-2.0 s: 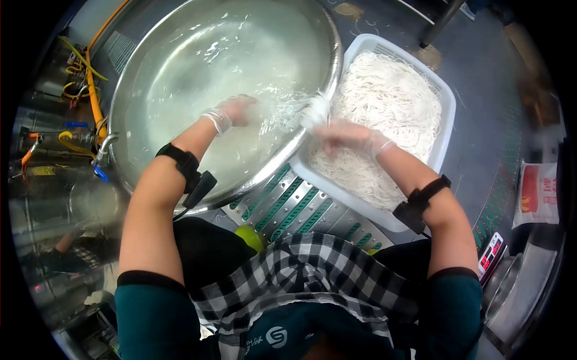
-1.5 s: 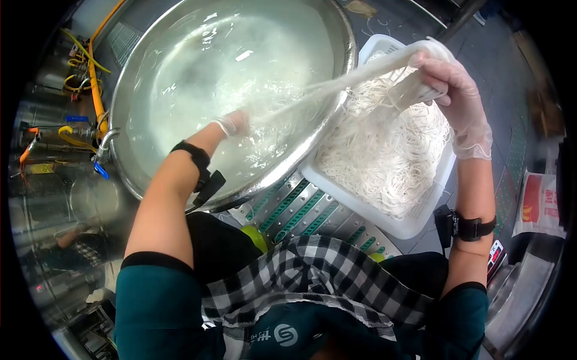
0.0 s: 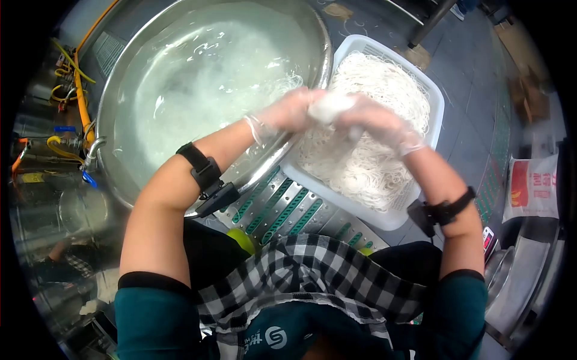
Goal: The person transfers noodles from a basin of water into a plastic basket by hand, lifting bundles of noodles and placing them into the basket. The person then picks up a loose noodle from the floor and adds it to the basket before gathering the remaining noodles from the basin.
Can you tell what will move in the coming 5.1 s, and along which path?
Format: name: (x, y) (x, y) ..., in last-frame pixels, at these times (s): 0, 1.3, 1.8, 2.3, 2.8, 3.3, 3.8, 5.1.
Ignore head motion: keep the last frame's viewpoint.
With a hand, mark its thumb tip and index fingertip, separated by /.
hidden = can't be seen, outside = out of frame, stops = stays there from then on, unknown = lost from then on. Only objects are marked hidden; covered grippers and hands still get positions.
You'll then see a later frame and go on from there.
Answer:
bundle of white noodles: (329, 108) (454, 39) (305, 124) (304, 130) (398, 31) (407, 64) (310, 103) (327, 92)
right hand: (342, 119)/(326, 106) (512, 44)/(498, 37) (337, 78)/(332, 73) (303, 145)/(294, 138) unknown

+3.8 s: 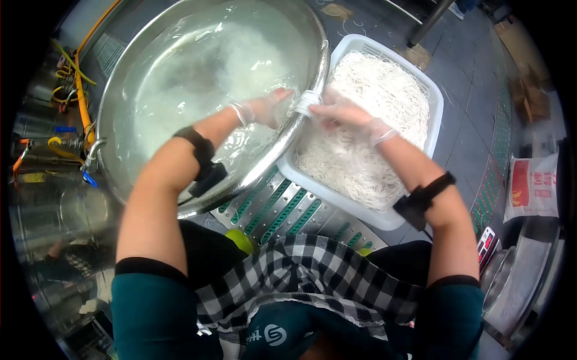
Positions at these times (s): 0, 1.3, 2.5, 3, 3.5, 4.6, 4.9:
bundle of white noodles: (309, 103) (326, 92) hidden hidden hidden hidden hidden
single loose white noodle: (451, 192) (451, 192) (451, 192) (451, 192) (451, 192) (430, 185) (460, 148)
left hand: (276, 117)/(291, 92) (274, 68)/(281, 56) (213, 95)/(211, 90) (215, 99)/(211, 93) (217, 100)/(215, 93) (213, 96)/(209, 92) (188, 94)/(187, 89)
right hand: (313, 106)/(316, 99) (339, 82)/(340, 67) (377, 73)/(375, 84) (447, 163)/(451, 167) (434, 135)/(428, 134) (443, 189)/(447, 191) (459, 150)/(457, 155)

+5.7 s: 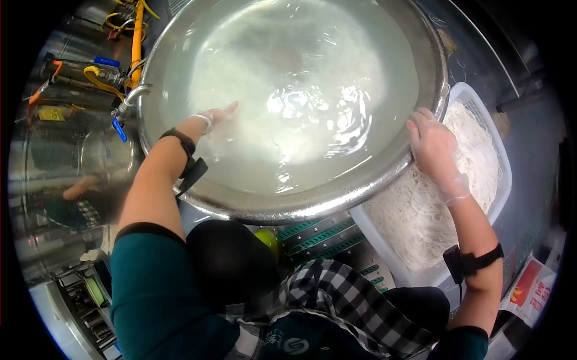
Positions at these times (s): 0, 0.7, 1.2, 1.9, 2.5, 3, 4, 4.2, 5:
bundle of white noodles: hidden hidden (329, 119) (504, 176) (430, 209) hidden hidden hidden hidden
left hand: (236, 115)/(228, 112) (326, 110)/(324, 104) (345, 163)/(345, 156) (515, 166)/(544, 169) (414, 141)/(417, 123) (347, 120)/(346, 107) (280, 92)/(273, 88) (317, 78)/(309, 74) (396, 107)/(390, 103)
right hand: (413, 122)/(416, 118) (410, 124)/(416, 117) (424, 131)/(425, 115) (508, 181)/(485, 159) (464, 186)/(464, 168) (469, 200)/(460, 209) (417, 142)/(428, 116) (411, 144)/(423, 118) (429, 146)/(432, 121)

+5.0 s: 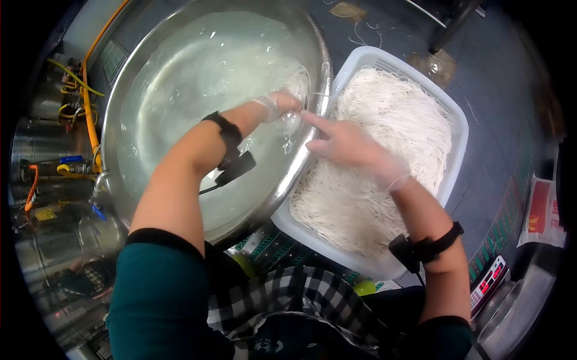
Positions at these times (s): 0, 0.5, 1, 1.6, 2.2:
bundle of white noodles: (290, 90) (335, 122) (288, 161) (343, 172) (346, 195)
left hand: (302, 107)/(298, 106) (362, 168)/(368, 160) (266, 214)/(285, 192) (300, 168)/(303, 157) (357, 237)/(357, 205)
right hand: (316, 135)/(316, 109) (356, 75)/(345, 85) (303, 158)/(312, 164) (402, 195)/(384, 188) (380, 166)/(386, 147)

